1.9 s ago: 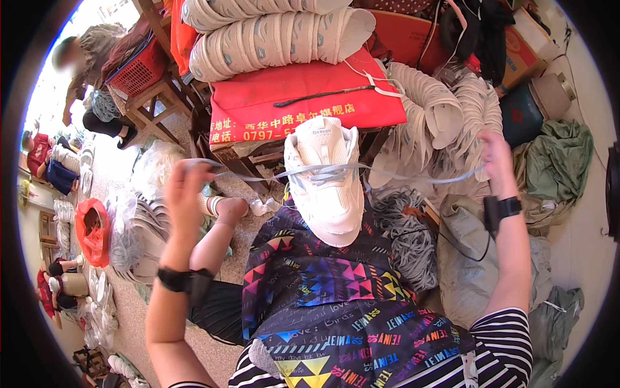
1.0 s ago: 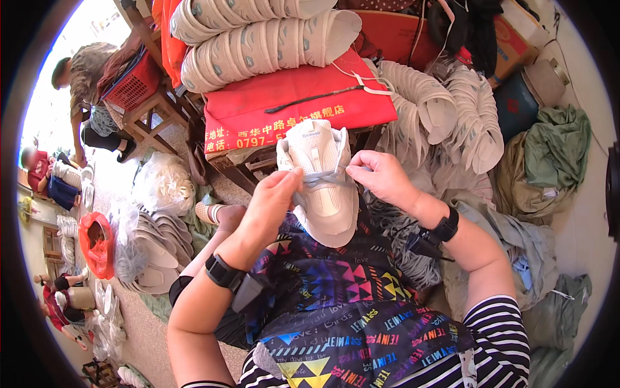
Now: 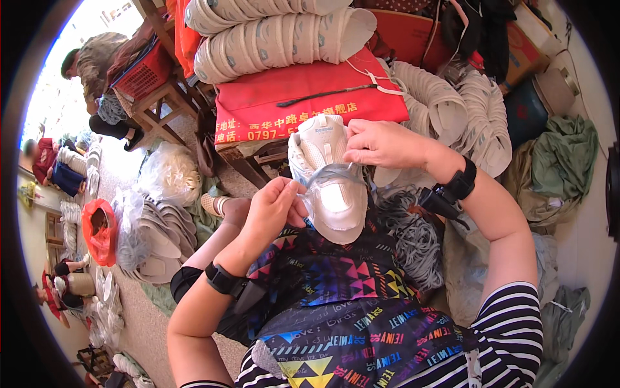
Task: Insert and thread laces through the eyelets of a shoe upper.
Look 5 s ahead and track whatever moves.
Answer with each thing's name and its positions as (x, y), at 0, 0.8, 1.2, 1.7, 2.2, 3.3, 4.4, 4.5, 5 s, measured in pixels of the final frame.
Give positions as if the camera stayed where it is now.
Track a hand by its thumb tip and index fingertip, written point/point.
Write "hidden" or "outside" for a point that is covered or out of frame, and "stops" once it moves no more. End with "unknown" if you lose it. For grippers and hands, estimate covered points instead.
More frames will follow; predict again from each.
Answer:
light blue-gray shoelace: (330, 174) (327, 174) (311, 176) (311, 176) (307, 177) (349, 146) (332, 164) stops
left hand: (299, 186)/(304, 192) (302, 183)/(308, 182) (308, 185)/(307, 188) (298, 181)/(298, 174) (295, 178)/(291, 180) (363, 166)/(376, 167) (304, 201)/(304, 186) (303, 198)/(302, 186) (301, 172)/(295, 162)
right hand: (356, 166)/(357, 159) (319, 149)/(320, 146) (317, 165)/(312, 163) (318, 165)/(314, 163) (317, 166)/(313, 165) outside (472, 51)/(466, 47) (480, 50)/(477, 45) (487, 64)/(486, 63)

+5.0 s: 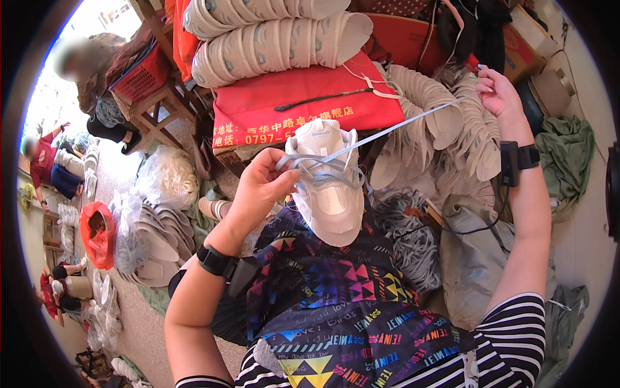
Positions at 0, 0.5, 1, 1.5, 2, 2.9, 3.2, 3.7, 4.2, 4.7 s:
left hand: (297, 175)/(292, 165) (299, 162)/(305, 158) (177, 143)/(184, 135) (290, 161)/(287, 144) (232, 141)/(226, 140) (229, 164)/(230, 173) (218, 142)/(235, 149) (176, 183)/(182, 178) (141, 205)/(144, 203) (192, 180)/(186, 170)
right hand: (482, 65)/(481, 64) (497, 60)/(498, 59) (385, 146)/(385, 139) (358, 174)/(363, 169) (354, 163)/(349, 153) (357, 148)/(360, 147) (345, 163)/(348, 159) (384, 154)/(380, 156) (440, 149)/(434, 149) (429, 158)/(425, 154)

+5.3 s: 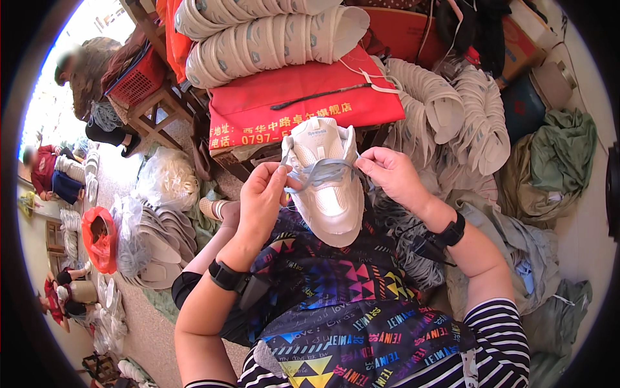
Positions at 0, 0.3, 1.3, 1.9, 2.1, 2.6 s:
left hand: (281, 167)/(289, 169) (286, 171)/(293, 179) (292, 165)/(288, 152) (298, 166)/(290, 165) (312, 156)/(308, 160) (275, 141)/(285, 140)
right hand: (359, 162)/(358, 166) (356, 170)/(356, 175) (356, 156)/(353, 136) (341, 159)/(346, 156) (332, 143)/(337, 145) (338, 146)/(334, 140)

